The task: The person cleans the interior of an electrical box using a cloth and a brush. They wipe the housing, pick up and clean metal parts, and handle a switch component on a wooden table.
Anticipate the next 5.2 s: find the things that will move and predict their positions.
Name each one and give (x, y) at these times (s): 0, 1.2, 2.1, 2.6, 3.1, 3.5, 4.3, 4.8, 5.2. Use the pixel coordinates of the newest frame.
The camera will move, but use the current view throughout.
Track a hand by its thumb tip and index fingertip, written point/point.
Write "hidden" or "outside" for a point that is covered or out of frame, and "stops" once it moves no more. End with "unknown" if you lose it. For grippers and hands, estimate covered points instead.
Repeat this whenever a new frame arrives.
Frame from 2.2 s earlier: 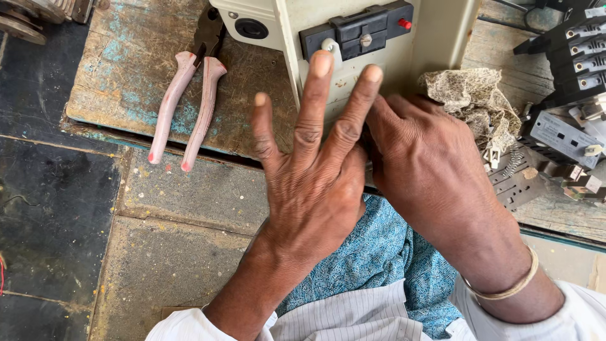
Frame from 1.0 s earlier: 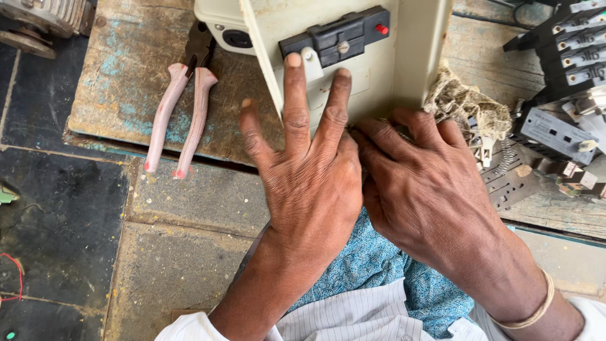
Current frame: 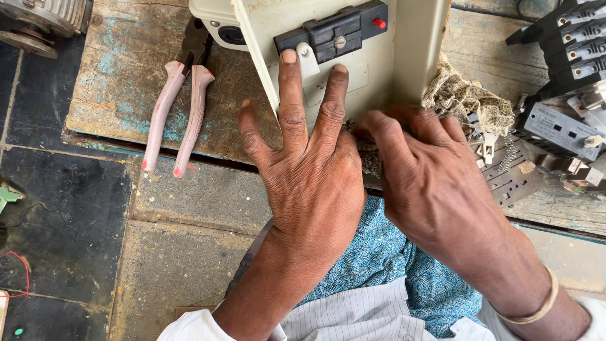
open cream electrical box cover: (345, 52) (348, 53) (354, 55) (355, 57) (359, 60) (359, 61) (356, 63) (358, 66) (363, 64)
beige speckled cloth rag: (460, 102) (465, 109) (478, 105) (490, 99) (479, 103) (478, 101) (485, 104) (486, 107) (495, 106)
left hand: (346, 138)/(333, 117) (353, 142)/(343, 150) (344, 161)/(345, 139) (345, 151)/(329, 144) (362, 192)/(340, 165) (357, 191)/(318, 153) (362, 196)/(326, 161) (356, 203)/(331, 154) (356, 203)/(331, 154)
right hand: (391, 160)/(370, 115) (379, 182)/(381, 107) (385, 172)/(384, 139) (379, 150)/(381, 138) (371, 175)/(369, 144) (372, 180)/(371, 141) (366, 184)/(354, 150) (378, 182)/(356, 158) (380, 189)/(375, 155)

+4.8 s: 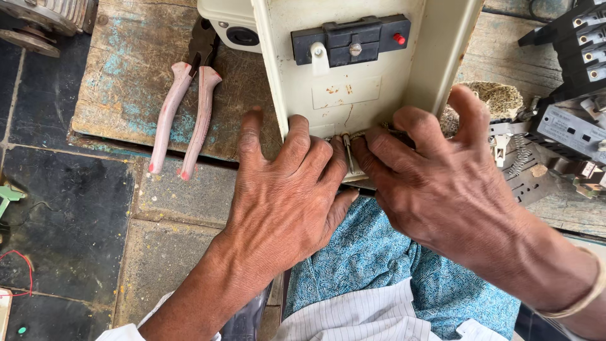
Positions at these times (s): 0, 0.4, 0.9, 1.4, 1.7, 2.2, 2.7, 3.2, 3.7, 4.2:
open cream electrical box cover: (361, 59) (365, 57) (365, 57) (383, 62) (364, 63) (368, 57) (352, 55) (355, 55) stops
beige speckled cloth rag: (492, 101) (503, 100) (500, 99) (502, 102) (489, 102) (485, 98) (472, 110) (480, 115) (489, 116) (485, 113)
left hand: (357, 199)/(332, 149) (358, 200)/(332, 149) (355, 211)/(323, 152) (354, 216)/(337, 153) (349, 203)/(328, 157) (342, 215)/(327, 156) (334, 195)/(316, 147) (335, 216)/(315, 143) (329, 211)/(315, 142) (328, 210)/(316, 145)
right hand: (380, 179)/(358, 153) (382, 185)/(377, 151) (383, 206)/(365, 151) (382, 212)/(374, 161) (373, 213)/(355, 155) (378, 193)/(373, 128) (361, 187)/(353, 134) (375, 181)/(343, 144) (370, 161)/(373, 152) (380, 174)/(346, 152)

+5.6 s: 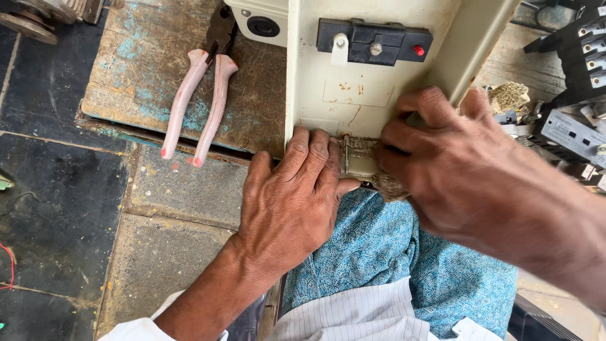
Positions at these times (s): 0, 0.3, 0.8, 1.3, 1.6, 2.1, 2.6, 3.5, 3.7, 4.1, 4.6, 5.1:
open cream electrical box cover: (383, 60) (389, 59) (391, 58) (389, 54) (379, 49) (393, 46) (408, 49) (420, 47) (415, 46) (419, 40) (483, 10) (488, 12)
beige speckled cloth rag: (381, 170) (386, 174) (363, 177) (370, 161) (408, 156) (352, 144) (350, 143) (477, 153) (397, 161) (508, 145) (387, 156) (419, 139)
left hand: (355, 186)/(332, 146) (355, 185)/(333, 143) (343, 181)/(334, 158) (341, 179)/(334, 153) (346, 188)/(352, 159) (331, 81)/(335, 59) (330, 76)/(334, 89) (351, 79)/(349, 84) (347, 78)/(343, 90) (339, 76)/(346, 87) (376, 39)/(374, 88) (383, 35)/(388, 74)
right hand: (410, 183)/(372, 165) (422, 203)/(397, 182) (367, 180)/(346, 177) (366, 189)/(358, 182) (394, 188)/(392, 177) (372, 136)/(362, 119) (380, 124)/(359, 118) (373, 163)/(366, 118) (417, 169)/(396, 128) (550, 149)/(542, 108) (400, 197)/(392, 180) (425, 188)/(423, 177)

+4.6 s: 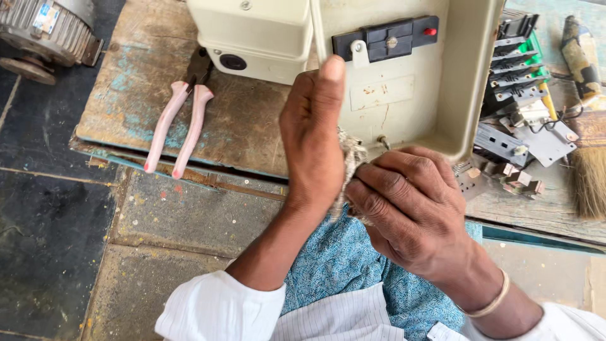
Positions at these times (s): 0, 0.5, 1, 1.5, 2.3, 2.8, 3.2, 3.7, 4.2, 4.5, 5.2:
open cream electrical box cover: (402, 55) (407, 56) (389, 54) (351, 71) (373, 92) (400, 118) (407, 130) (454, 157) (419, 119) (425, 122) (425, 135)
beige speckled cloth rag: (350, 166) (374, 151) (370, 128) (425, 150) (431, 132) (483, 126) (478, 124) (564, 137) (565, 129) (507, 128) (513, 149)
left hand: (330, 74)/(335, 112) (335, 72)/(345, 102) (319, 74)/(330, 109) (307, 97)/(315, 90) (327, 130)/(329, 109) (350, 154)/(362, 129) (353, 152)/(359, 143) (369, 166)/(378, 137) (360, 146)/(366, 138) (363, 156)/(366, 140) (376, 173)/(341, 74)
right hand: (363, 200)/(355, 186) (383, 192)/(380, 182) (389, 193)/(374, 187) (475, 160)/(474, 148) (452, 106)/(479, 109) outside/(570, 10) (576, 22)/outside (389, 63)/(362, 47) outside (392, 111)/(430, 76) (371, 117)/(380, 73)

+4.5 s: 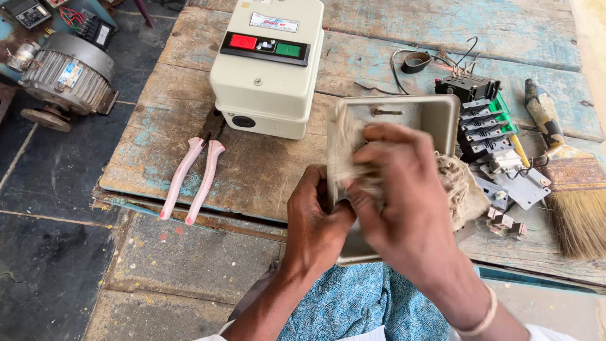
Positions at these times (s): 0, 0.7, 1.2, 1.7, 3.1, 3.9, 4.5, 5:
open cream electrical box cover: (393, 175) (393, 186) (390, 182) (395, 182) (389, 175) (390, 176) (384, 171) (382, 170)
beige speckled cloth rag: (445, 185) (457, 199) (449, 193) (447, 198) (392, 168) (352, 159) (348, 184) (440, 195)
left hand: (344, 204)/(345, 190) (355, 219)/(322, 137) (354, 214)/(322, 138) (354, 216)/(321, 137) (347, 220)/(316, 136) (348, 222)/(318, 135) (344, 218)/(315, 133) (360, 206)/(316, 136)
right hand: (359, 171)/(385, 146) (345, 173)/(350, 140) (344, 173)/(341, 129) (349, 156)/(352, 123) (422, 149)/(431, 129) (366, 161)/(360, 134) (354, 215)/(348, 198) (339, 170)/(334, 149)

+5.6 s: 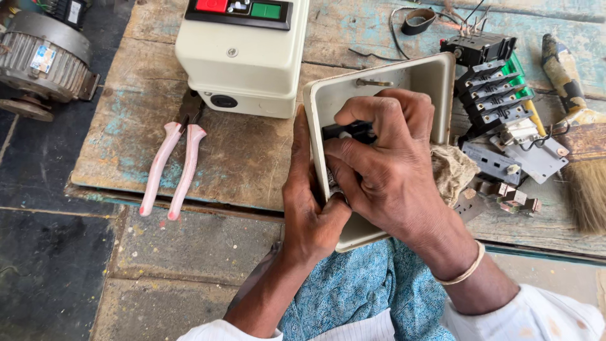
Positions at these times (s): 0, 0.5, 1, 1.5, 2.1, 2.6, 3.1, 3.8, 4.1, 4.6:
beige speckled cloth rag: (451, 172) (369, 172) (465, 182) (359, 166) (371, 160) (400, 170) (402, 159) (405, 166) (397, 161) (386, 170)
left hand: (340, 200)/(304, 109) (338, 196)/(296, 107) (338, 196)/(295, 111) (343, 197)/(302, 109) (338, 200)/(297, 111) (342, 197)/(297, 115) (339, 198)/(302, 110) (346, 191)/(302, 115) (347, 181)/(298, 116) (342, 191)/(296, 115)
right hand: (335, 161)/(328, 147) (374, 192)/(372, 183) (346, 174)/(342, 159) (372, 173)/(364, 148) (388, 164)/(380, 137) (423, 104)/(413, 100) (419, 152)/(425, 134) (423, 166)/(429, 137) (414, 161)/(416, 141) (409, 170)/(392, 151)

